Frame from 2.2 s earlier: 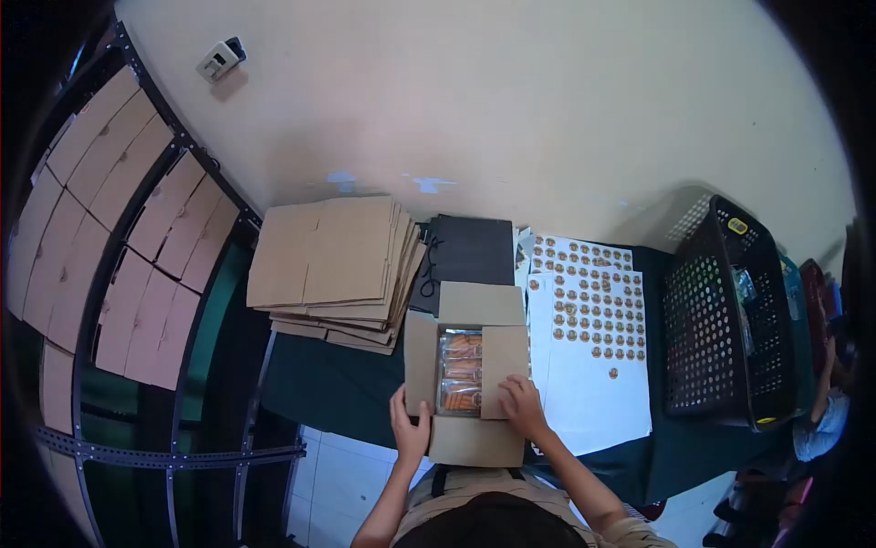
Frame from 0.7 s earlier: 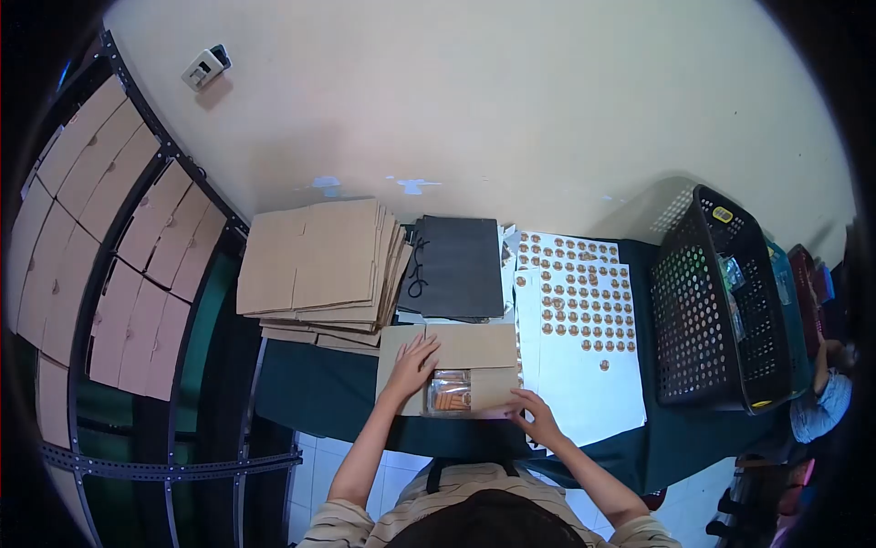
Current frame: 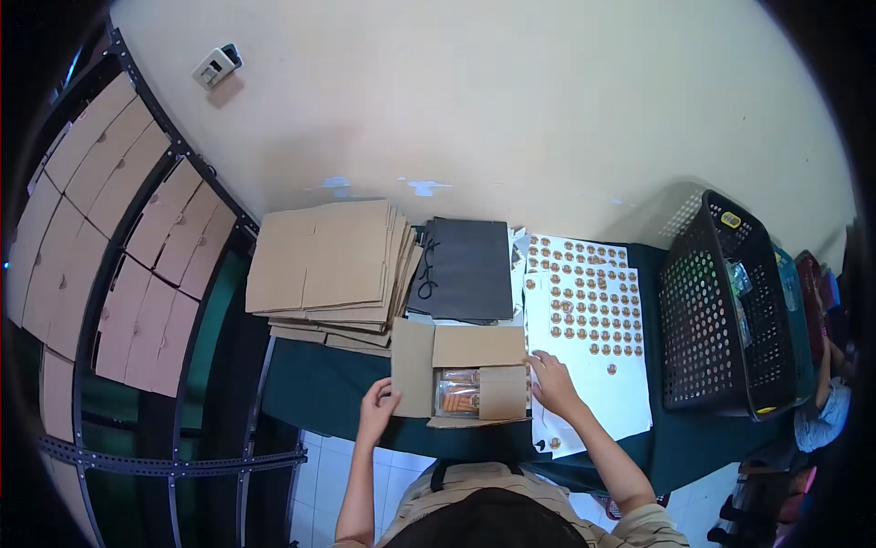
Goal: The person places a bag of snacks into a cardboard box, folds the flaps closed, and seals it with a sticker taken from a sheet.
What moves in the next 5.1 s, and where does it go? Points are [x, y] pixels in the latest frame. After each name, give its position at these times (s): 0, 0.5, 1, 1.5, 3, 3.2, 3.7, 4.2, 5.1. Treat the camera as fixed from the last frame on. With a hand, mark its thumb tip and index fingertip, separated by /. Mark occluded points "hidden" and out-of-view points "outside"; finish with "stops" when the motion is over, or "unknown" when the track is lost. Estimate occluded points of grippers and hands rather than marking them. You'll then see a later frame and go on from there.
left hand: [400, 393]/[396, 381] [405, 392]/[400, 380] [407, 390]/[402, 379] [443, 405]/[461, 388] [451, 349]/[447, 314] [434, 345]/[433, 311] [419, 344]/[427, 320] [465, 372]/[475, 352] [480, 375]/[477, 365]
right hand: [539, 384]/[527, 366] [499, 415]/[499, 367] [506, 387]/[506, 360] [495, 390]/[483, 370] [457, 364]/[456, 343] [457, 367]/[456, 353] [467, 331]/[471, 327] [503, 313]/[505, 317] [476, 374]/[469, 347]

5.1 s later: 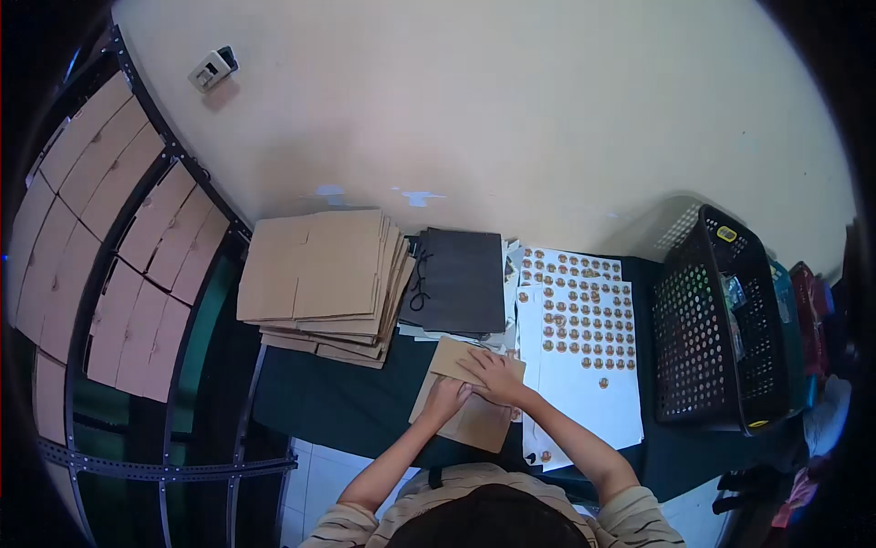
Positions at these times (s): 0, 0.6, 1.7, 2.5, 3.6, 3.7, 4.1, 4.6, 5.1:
brown cardboard box: [468, 395] [474, 395] [475, 391] [474, 387] [485, 385] [486, 387] [484, 396] [493, 402] [495, 407]
left hand: [471, 390]/[468, 379] [460, 407]/[438, 392] [495, 320]/[501, 307] [464, 400]/[464, 383] [497, 344]/[500, 314] [493, 349]/[495, 323] [483, 354]/[485, 337] [521, 353]/[527, 342] [497, 361]/[508, 357]
right hand: [467, 389]/[460, 361] [468, 397]/[458, 369] [516, 360]/[526, 347] [522, 331]/[525, 331] [487, 377]/[506, 350] [487, 381]/[506, 355] [498, 385]/[515, 370] [502, 385]/[512, 370] [526, 381]/[526, 367]

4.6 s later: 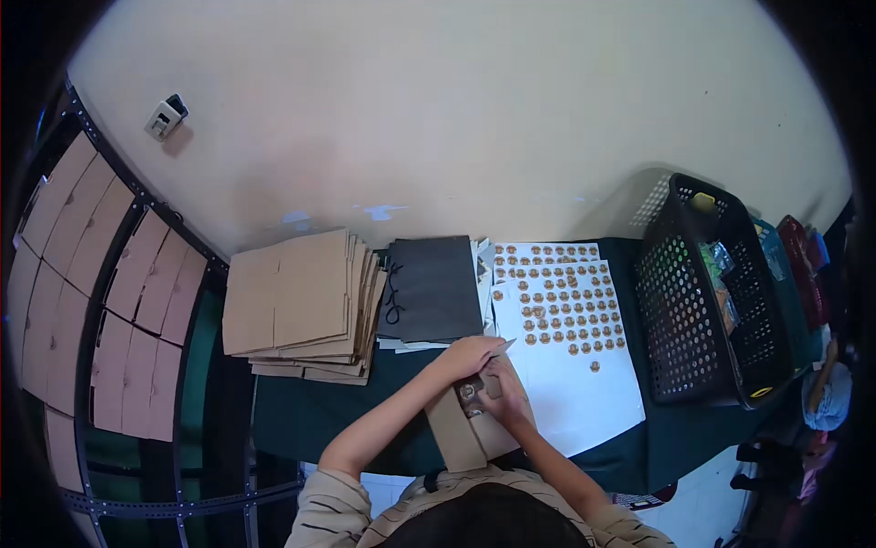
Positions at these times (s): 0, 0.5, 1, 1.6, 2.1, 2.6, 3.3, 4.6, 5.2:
left hand: [494, 355]/[500, 343] [470, 365]/[481, 361] [475, 380]/[483, 376] [440, 360]/[448, 345] [444, 414]/[431, 386] [456, 407]/[432, 373] [470, 403]/[458, 377] [500, 377]/[508, 371] [500, 400]/[509, 382]
right hand: [482, 388]/[489, 373] [505, 382]/[502, 368] [504, 379]/[502, 368] [493, 370]/[497, 365] [500, 365]/[502, 359] [497, 362]/[501, 357] [495, 366]/[496, 358] [506, 375]/[519, 359] [509, 381]/[507, 359]

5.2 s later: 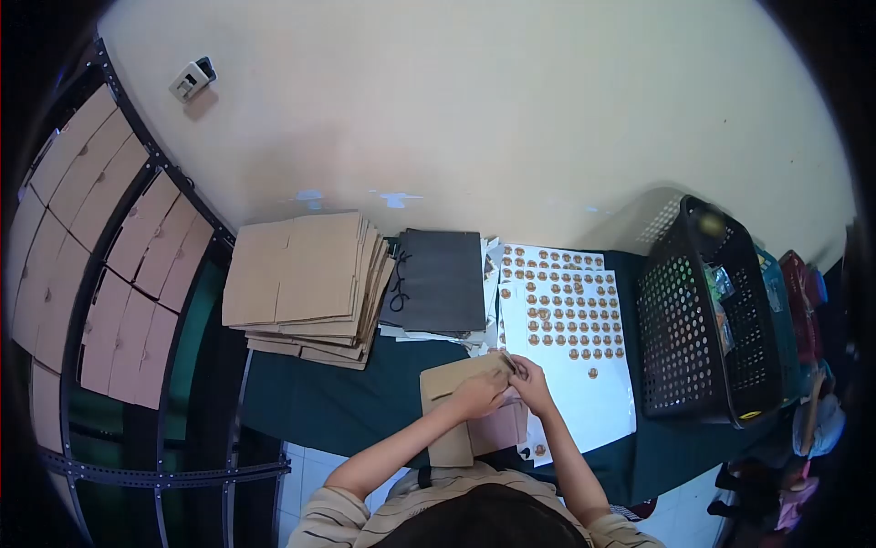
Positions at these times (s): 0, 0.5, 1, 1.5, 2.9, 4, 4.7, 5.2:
brown cardboard box: [472, 408] [469, 408] [465, 398] [460, 394] [463, 398] [467, 390] stops
left hand: [499, 396]/[509, 380] [472, 397]/[473, 384] [435, 391]/[417, 372] [438, 416]/[410, 377] [444, 449]/[439, 394] [468, 403]/[470, 379] stops
right hand: [509, 378]/[508, 357] [484, 385]/[496, 363] [491, 377]/[505, 353] [483, 372]/[481, 345] [464, 417]/[474, 382] [492, 403]/[478, 392] [571, 359]/[578, 355] [573, 355]/[574, 355]

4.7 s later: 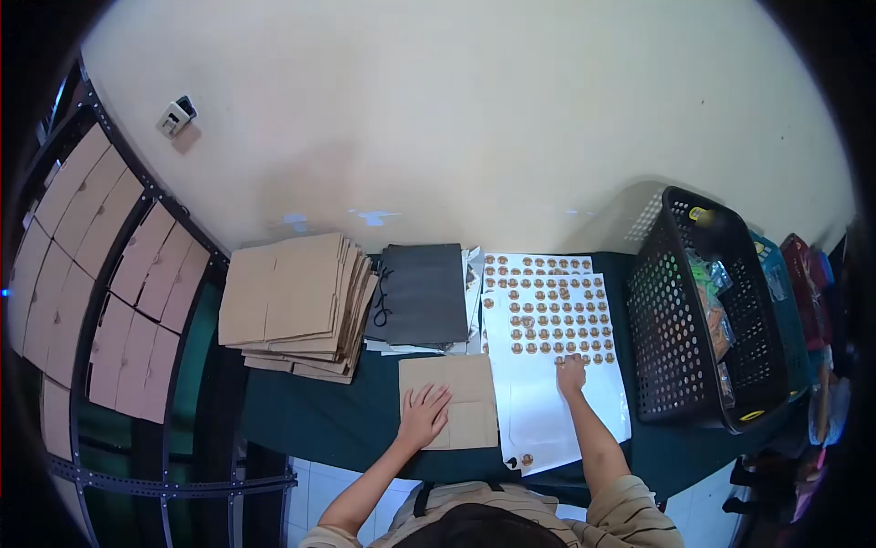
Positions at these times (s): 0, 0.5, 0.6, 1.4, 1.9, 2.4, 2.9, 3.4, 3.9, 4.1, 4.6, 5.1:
round orange sticker: [560, 359] [561, 358] [569, 354] [471, 400] [448, 402] stops
left hand: [446, 413]/[450, 393] [447, 413]/[451, 392] [447, 413]/[451, 393] [447, 414]/[449, 393] [444, 412]/[440, 383] [443, 409]/[441, 385] [444, 409]/[445, 396] [440, 401]/[421, 380] [447, 401]/[411, 373] [447, 400]/[409, 374] [445, 406]/[413, 375] [402, 402]/[389, 393]
right hand: [558, 366]/[566, 361] [560, 362]/[561, 362] [565, 357]/[567, 357] [478, 400]/[476, 390] [451, 402]/[458, 397] [453, 400]/[459, 394] [455, 398]/[470, 384] [451, 400]/[471, 382] [448, 403]/[471, 381] [448, 406]/[470, 382] [449, 401]/[471, 379] [494, 392]/[505, 385]

